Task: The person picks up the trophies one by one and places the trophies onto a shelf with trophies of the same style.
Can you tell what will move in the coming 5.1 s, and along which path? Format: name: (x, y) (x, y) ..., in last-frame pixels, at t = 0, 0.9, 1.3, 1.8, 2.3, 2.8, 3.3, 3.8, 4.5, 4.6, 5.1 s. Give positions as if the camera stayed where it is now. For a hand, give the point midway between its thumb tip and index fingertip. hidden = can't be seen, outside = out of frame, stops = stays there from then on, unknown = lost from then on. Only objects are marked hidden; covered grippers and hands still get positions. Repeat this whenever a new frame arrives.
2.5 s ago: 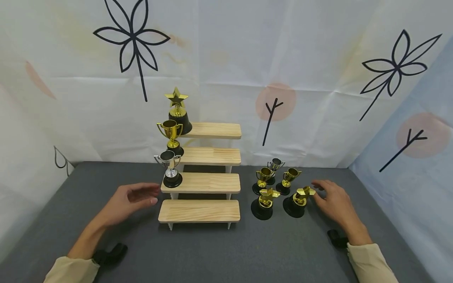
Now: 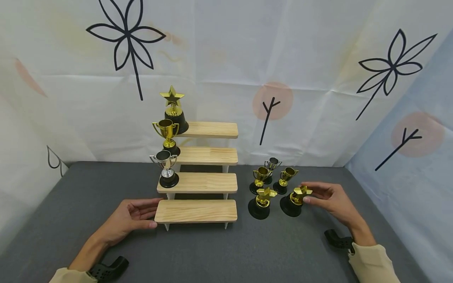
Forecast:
gold star trophy with black base: (296, 200) (296, 200) (298, 198) (302, 193) (306, 189) (309, 186) (311, 184) (307, 181) (294, 174) (292, 173) (285, 163)
right hand: (303, 192) (301, 194) (304, 192) (309, 187) (314, 183) (319, 179) (323, 178) (318, 175) (304, 166) (302, 164) (292, 154)

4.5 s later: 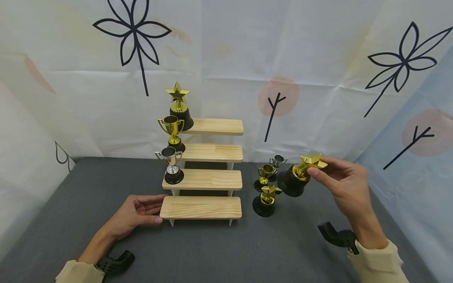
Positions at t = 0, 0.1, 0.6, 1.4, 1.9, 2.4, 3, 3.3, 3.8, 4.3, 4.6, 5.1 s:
gold star trophy with black base: (300, 173) (298, 171) (291, 162) (276, 140) (269, 129) (260, 119) (248, 113) (242, 110) (234, 108) (228, 109) (226, 109) (223, 109)
right hand: (311, 165) (309, 163) (299, 153) (283, 129) (274, 116) (262, 106) (249, 101) (243, 98) (233, 96) (228, 97) (226, 98) (222, 97)

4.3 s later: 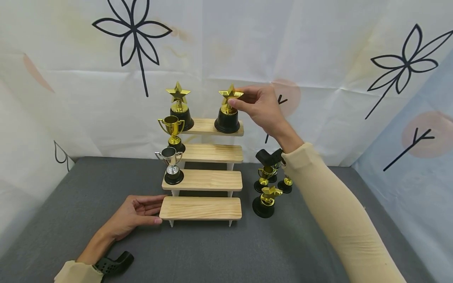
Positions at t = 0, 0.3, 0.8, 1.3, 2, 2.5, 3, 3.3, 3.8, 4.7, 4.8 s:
gold star trophy with black base: (229, 109) (227, 110) (224, 110) (221, 110) (215, 110) (211, 109) (207, 109) stops
right hand: (228, 98) (227, 98) (223, 97) (219, 98) (213, 98) (209, 98) (206, 97) (206, 97) (205, 97) (210, 96) (213, 96)

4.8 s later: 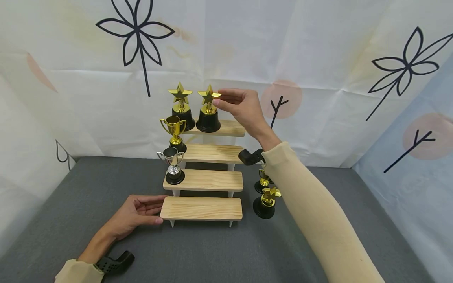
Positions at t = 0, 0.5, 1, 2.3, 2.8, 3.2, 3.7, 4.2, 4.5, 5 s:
right hand: (215, 97) (227, 99) (235, 107) (246, 133) (249, 144) (252, 151) (258, 158) (265, 166) (269, 170) (276, 177)

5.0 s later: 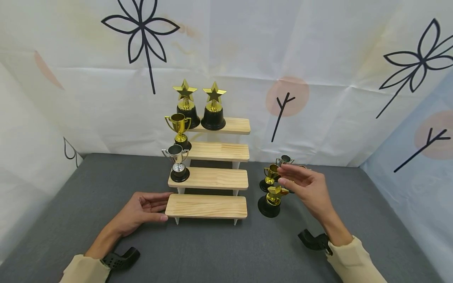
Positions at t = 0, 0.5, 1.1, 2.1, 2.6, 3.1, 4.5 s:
right hand: (281, 175) (285, 180) (283, 186) (278, 191) (277, 192) (276, 192) (279, 190)

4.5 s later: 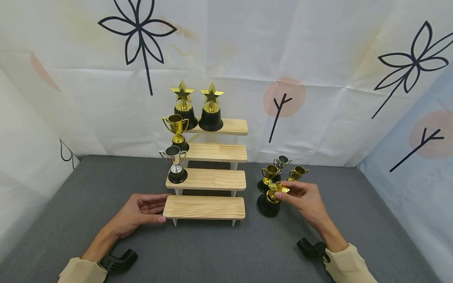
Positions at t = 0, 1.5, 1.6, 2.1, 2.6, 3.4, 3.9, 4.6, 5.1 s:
gold star trophy with black base: (273, 197) (277, 190) (277, 189) (279, 183) (280, 175) (278, 164) (277, 159) (271, 152) (267, 146)
right hand: (277, 191) (283, 183) (284, 183) (285, 175) (287, 167) (283, 156) (282, 150) (276, 142) (270, 135)

